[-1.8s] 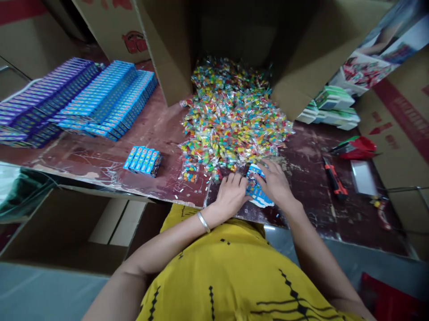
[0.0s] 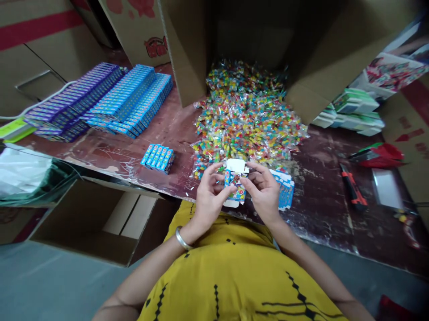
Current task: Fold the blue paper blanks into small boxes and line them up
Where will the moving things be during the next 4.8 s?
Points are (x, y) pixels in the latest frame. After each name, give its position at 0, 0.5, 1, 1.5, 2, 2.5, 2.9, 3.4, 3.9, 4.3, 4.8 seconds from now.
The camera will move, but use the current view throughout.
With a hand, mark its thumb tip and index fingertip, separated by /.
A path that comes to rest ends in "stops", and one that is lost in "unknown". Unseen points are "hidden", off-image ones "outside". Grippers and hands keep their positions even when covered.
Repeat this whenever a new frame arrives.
small blue printed paper box: (235, 184) (234, 193) (229, 198) (223, 204) (188, 185) (215, 189) (223, 189) (226, 187) (230, 188) (228, 185) (227, 195)
left hand: (237, 189)/(224, 167) (236, 193)/(231, 180) (231, 196)/(224, 178) (225, 199)/(224, 188) (188, 194)/(183, 184) (213, 199)/(214, 188) (221, 200)/(221, 190) (229, 198)/(226, 189) (230, 197)/(223, 176) (229, 194)/(224, 175) (229, 196)/(218, 180)
right hand: (242, 180)/(246, 167) (239, 180)/(242, 180) (233, 180)/(237, 181) (230, 194)/(227, 190) (225, 185)/(225, 174) (234, 173)/(234, 169) (232, 174)/(228, 176) (232, 176)/(232, 176) (230, 186)/(230, 181) (233, 181)/(234, 171) (228, 179)/(235, 181)

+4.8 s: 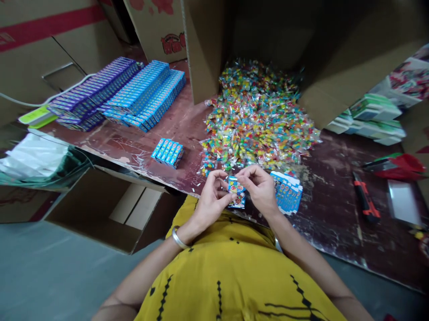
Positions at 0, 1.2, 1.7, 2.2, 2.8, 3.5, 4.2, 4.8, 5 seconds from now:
small blue printed paper box: (236, 193) (189, 160) (185, 159) (182, 158) stops
small blue printed paper box: hidden (280, 191) (280, 191) (278, 188) (281, 181) (244, 180) (236, 186) (228, 186) (230, 187)
left hand: (237, 194)/(227, 177) (192, 162)/(186, 162) (204, 161)/(196, 159) (264, 202)/(261, 188) (274, 196)/(268, 171) (239, 185)/(244, 183) (234, 189)/(233, 178) (229, 189)/(221, 176) (230, 190)/(226, 174)
right hand: (238, 177)/(243, 180) (238, 185)/(246, 159) (281, 178)/(280, 170) (275, 178)/(275, 169) (281, 167)/(280, 172) (251, 185)/(250, 173) (240, 178)/(240, 181) (232, 178)/(236, 177) (234, 175)/(239, 178)

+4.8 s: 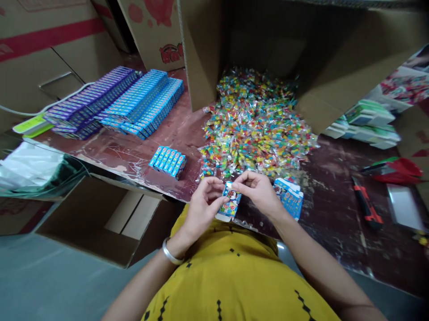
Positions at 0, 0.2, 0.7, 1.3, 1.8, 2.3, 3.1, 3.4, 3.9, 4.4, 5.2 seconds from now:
small blue printed paper box: (229, 202) (231, 203) (213, 208) (178, 204) (223, 196) (229, 192) (234, 200) (235, 198) (231, 201) (186, 164) (185, 168)
clear packet of colorful candy: hidden hidden hidden (217, 176) (233, 177) hidden hidden hidden hidden hidden hidden
left hand: (229, 199)/(221, 185) (231, 200)/(225, 182) (209, 202)/(202, 198) (181, 212)/(184, 202) (221, 203)/(224, 194) (230, 200)/(224, 182) (234, 199)/(226, 184) (233, 201)/(227, 183) (232, 198)/(227, 185) (189, 167)/(184, 164) (273, 212)/(267, 194)
right hand: (232, 187)/(236, 186) (234, 183)/(239, 187) (226, 191)/(223, 183) (216, 180)/(213, 178) (232, 179)/(227, 177) (239, 185)/(235, 178) (243, 186)/(241, 189) (237, 183)/(240, 185) (232, 197)/(232, 187) (252, 185)/(250, 179) (283, 185)/(282, 181)

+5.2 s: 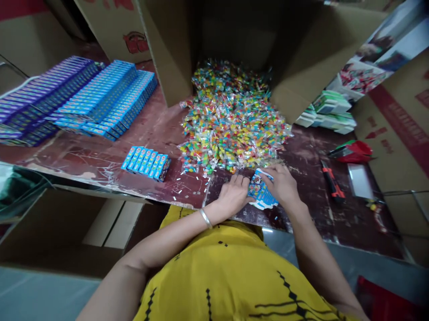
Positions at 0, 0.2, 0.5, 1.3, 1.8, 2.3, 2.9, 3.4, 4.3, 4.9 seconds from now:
small blue printed paper box: (261, 188) (260, 187) (261, 187) (235, 186) (219, 189) (212, 185) (217, 191) (213, 198) (213, 202) (203, 179)
left hand: (255, 201)/(248, 185) (254, 200)/(247, 184) (254, 200)/(248, 185) (243, 190)/(243, 175) (224, 193)/(230, 192) (215, 185)/(214, 185) (216, 193)/(214, 177) (213, 191)/(203, 178) (214, 193)/(212, 183) (205, 189)/(202, 178)
right hand: (263, 175)/(261, 171) (261, 174)/(261, 166) (262, 173)/(262, 164) (245, 182)/(239, 164) (233, 187)/(230, 179) (219, 183)/(219, 184) (221, 182)/(219, 174) (218, 182)/(222, 177) (218, 190)/(218, 186) (240, 146)/(242, 147)

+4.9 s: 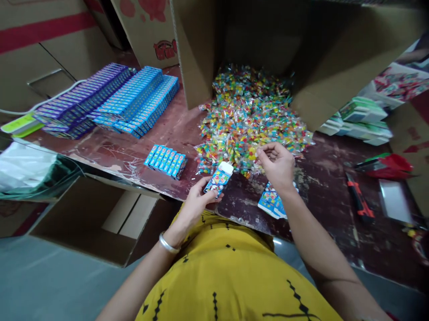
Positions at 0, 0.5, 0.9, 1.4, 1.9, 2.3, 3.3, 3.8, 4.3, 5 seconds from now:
small blue printed paper box: (219, 180) (229, 182) (232, 186) (230, 192) (229, 192) (223, 193) (184, 168) hidden hidden hidden
short row of blue boxes: (166, 161) (166, 161) (166, 161) (166, 161) (166, 161) (166, 161) (171, 162) (153, 151) stops
clear packet of colorful candy: (260, 156) (240, 168) hidden hidden hidden hidden hidden hidden hidden hidden
left hand: (219, 190)/(217, 179) (233, 195)/(229, 182) (230, 191)/(220, 171) (231, 194)/(226, 183) (227, 193)/(221, 178) (222, 189)/(222, 176) (160, 152)/(149, 146) (148, 146)/(141, 139) (115, 154)/(101, 149) (127, 150)/(114, 146)
right hand: (259, 151)/(260, 152) (239, 170)/(236, 172) (241, 177)/(241, 171) (235, 183)/(237, 182) (230, 178)/(234, 178) (225, 192)/(224, 180) (190, 186)/(191, 164) (163, 170)/(165, 156) (168, 117)/(160, 121) (152, 121)/(140, 132)

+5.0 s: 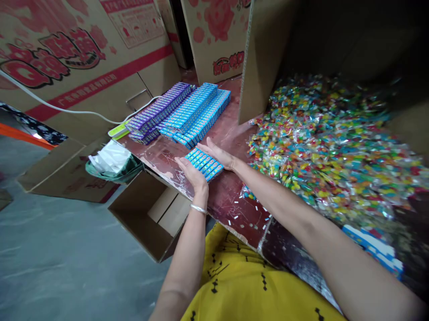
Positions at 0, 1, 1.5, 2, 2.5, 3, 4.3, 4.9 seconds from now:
small blue printed paper box: (375, 250) (375, 250) (371, 268) (375, 271) (326, 254) (299, 242) (280, 256) (277, 264)
left hand: (183, 162)/(173, 156) (291, 254)/(297, 240) outside/(357, 297) (359, 299)/(345, 250) (326, 269)/(333, 239) (295, 245)/(297, 240) (275, 248)/(272, 226) (272, 250)/(276, 233)
right hand: (208, 137)/(194, 145) (364, 166)/(345, 171) (361, 233)/(356, 225) (371, 234)/(369, 236) (337, 262)/(320, 223) (307, 253)/(308, 237) (284, 237)/(286, 231) (288, 242)/(283, 247)

